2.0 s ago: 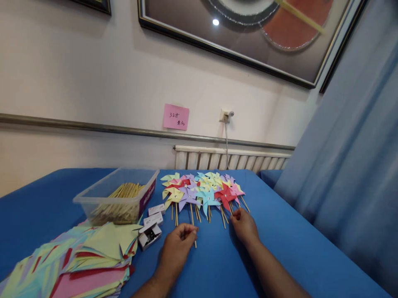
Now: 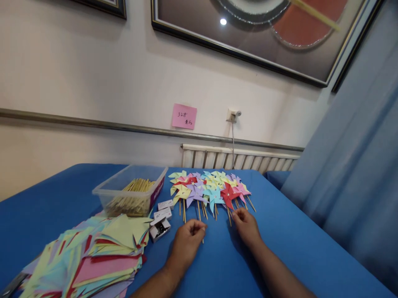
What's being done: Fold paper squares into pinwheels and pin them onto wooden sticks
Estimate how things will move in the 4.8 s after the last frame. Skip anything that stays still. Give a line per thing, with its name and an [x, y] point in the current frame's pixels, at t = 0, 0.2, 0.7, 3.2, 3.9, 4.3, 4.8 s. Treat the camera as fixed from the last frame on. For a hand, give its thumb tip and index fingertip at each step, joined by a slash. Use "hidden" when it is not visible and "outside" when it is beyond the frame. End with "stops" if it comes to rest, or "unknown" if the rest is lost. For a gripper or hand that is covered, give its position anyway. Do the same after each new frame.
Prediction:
yellow paper square with slit corners: [127, 230] [127, 230] [127, 230] [127, 230] [133, 232] [125, 217] [128, 225]
purple paper square with slit corners: hidden hidden hidden hidden hidden [138, 219] [142, 231]
right hand: [232, 212]/[234, 218] [225, 218]/[228, 222] [196, 228]/[198, 225] [186, 249]/[183, 246] [186, 257]/[181, 252] [186, 258]/[180, 254] [186, 259]/[180, 256]

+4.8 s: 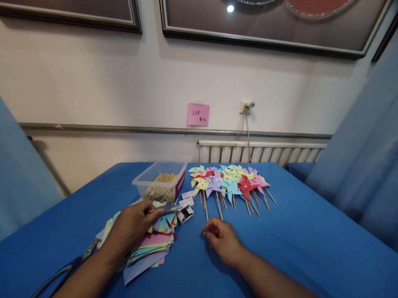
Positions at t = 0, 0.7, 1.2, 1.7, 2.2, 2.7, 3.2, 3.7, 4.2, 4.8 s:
yellow paper square with slit corners: [160, 207] [154, 217] [193, 195] [214, 205] [221, 205] [215, 211] [213, 206] [210, 202] stops
purple paper square with slit corners: [172, 210] [166, 220] [164, 217] [162, 215] stops
left hand: [163, 209]/[154, 220] [154, 210]/[153, 215] [187, 193]/[185, 192] [205, 206]/[208, 204] [206, 215]/[214, 203] [211, 207]/[208, 210] [208, 205]/[210, 204] [206, 204]/[205, 203] [207, 204]/[209, 201] [207, 206]/[209, 201]
right hand: [209, 236]/[203, 233] [209, 238]/[203, 235] [208, 228]/[206, 227] [234, 197]/[216, 209] [226, 205]/[220, 200] [221, 210]/[216, 207] [225, 204]/[220, 211] [221, 208]/[219, 218] stops

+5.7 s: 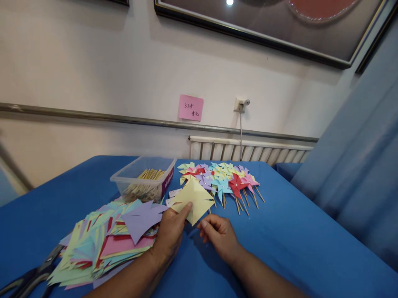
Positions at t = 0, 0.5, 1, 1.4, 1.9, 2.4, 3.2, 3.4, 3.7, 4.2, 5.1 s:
yellow paper square with slit corners: [192, 200] [192, 203] [191, 203] [197, 206] [200, 208] [200, 208] [201, 212] [206, 219] [207, 215] [207, 216] [197, 211]
left hand: [195, 202]/[198, 199] [193, 203]/[196, 195] [195, 203]/[198, 197] [201, 209]/[201, 200] [204, 210]/[206, 205] [205, 211]/[208, 206] [204, 216]/[206, 211] [208, 223]/[212, 220] [207, 218]/[209, 214] [210, 219]/[213, 217] [201, 213]/[203, 207]
right hand: [201, 221]/[198, 230] [219, 206]/[214, 213] [210, 223]/[202, 209] [206, 218]/[204, 219] [208, 215]/[206, 221] [208, 215]/[207, 223] [210, 211]/[213, 203] [205, 219]/[209, 207] [208, 212]/[210, 205] [211, 212]/[213, 205] [206, 224]/[203, 219]

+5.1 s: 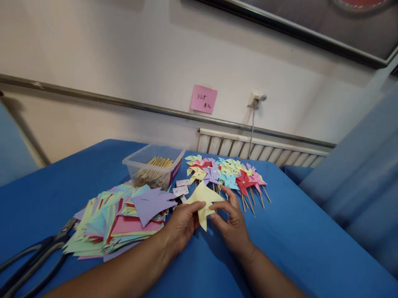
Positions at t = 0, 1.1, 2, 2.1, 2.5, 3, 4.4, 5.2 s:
yellow paper square with slit corners: [204, 201] [205, 203] [207, 205] [207, 205] [207, 205] [207, 205] [210, 207] [217, 215]
left hand: [208, 204]/[210, 198] [210, 206]/[210, 205] [214, 208]/[214, 205] [215, 209]/[214, 207] [214, 210]/[214, 211] [214, 209]/[214, 213] [214, 210]/[210, 211] [215, 216]/[213, 204]
right hand: [213, 215]/[210, 210] [215, 212]/[213, 214] [220, 212]/[220, 216] [219, 212]/[220, 217] [219, 213]/[219, 218] [219, 212]/[220, 217] [218, 205]/[219, 200] [215, 211]/[217, 201]

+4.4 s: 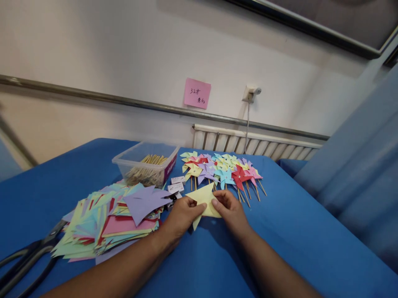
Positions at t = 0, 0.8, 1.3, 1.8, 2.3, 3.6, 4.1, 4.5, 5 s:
yellow paper square with slit corners: [205, 204] [211, 211] [210, 207] [210, 209] [201, 200] [204, 208] stops
left hand: [209, 206]/[205, 207] [210, 212]/[208, 200] [211, 206]/[214, 204] [212, 208]/[214, 203] [199, 198]/[202, 192] [207, 204]/[207, 201] [210, 206]/[209, 203] [210, 206]/[209, 202] [210, 208]/[209, 205]
right hand: [213, 201]/[214, 196] [210, 207]/[212, 197] [212, 201]/[217, 196] [210, 203]/[214, 198] [207, 218]/[203, 208] [209, 211]/[211, 215] stops

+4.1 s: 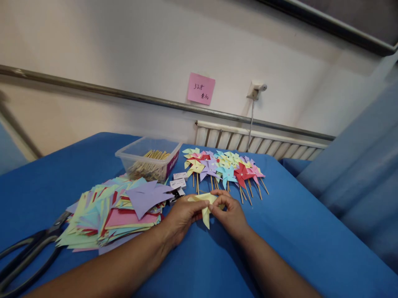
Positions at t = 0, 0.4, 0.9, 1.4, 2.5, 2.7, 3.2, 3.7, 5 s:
yellow paper square with slit corners: [206, 205] [207, 205] [205, 205] [211, 213] [213, 204] [212, 204] [202, 195] [204, 198] [207, 201]
left hand: [212, 202]/[210, 199] [212, 202]/[211, 198] [212, 204]/[210, 201] [214, 209]/[210, 201] [214, 202]/[214, 201] [213, 203]/[212, 203] [201, 193]/[203, 187] [206, 199]/[208, 195] [211, 201]/[211, 200]
right hand: [210, 206]/[213, 211] [210, 205]/[213, 210] [209, 206]/[211, 211] [216, 199]/[215, 193] [215, 195]/[220, 191] [214, 197]/[219, 192] [214, 209]/[207, 198] [209, 206]/[209, 209] [210, 205]/[213, 209]

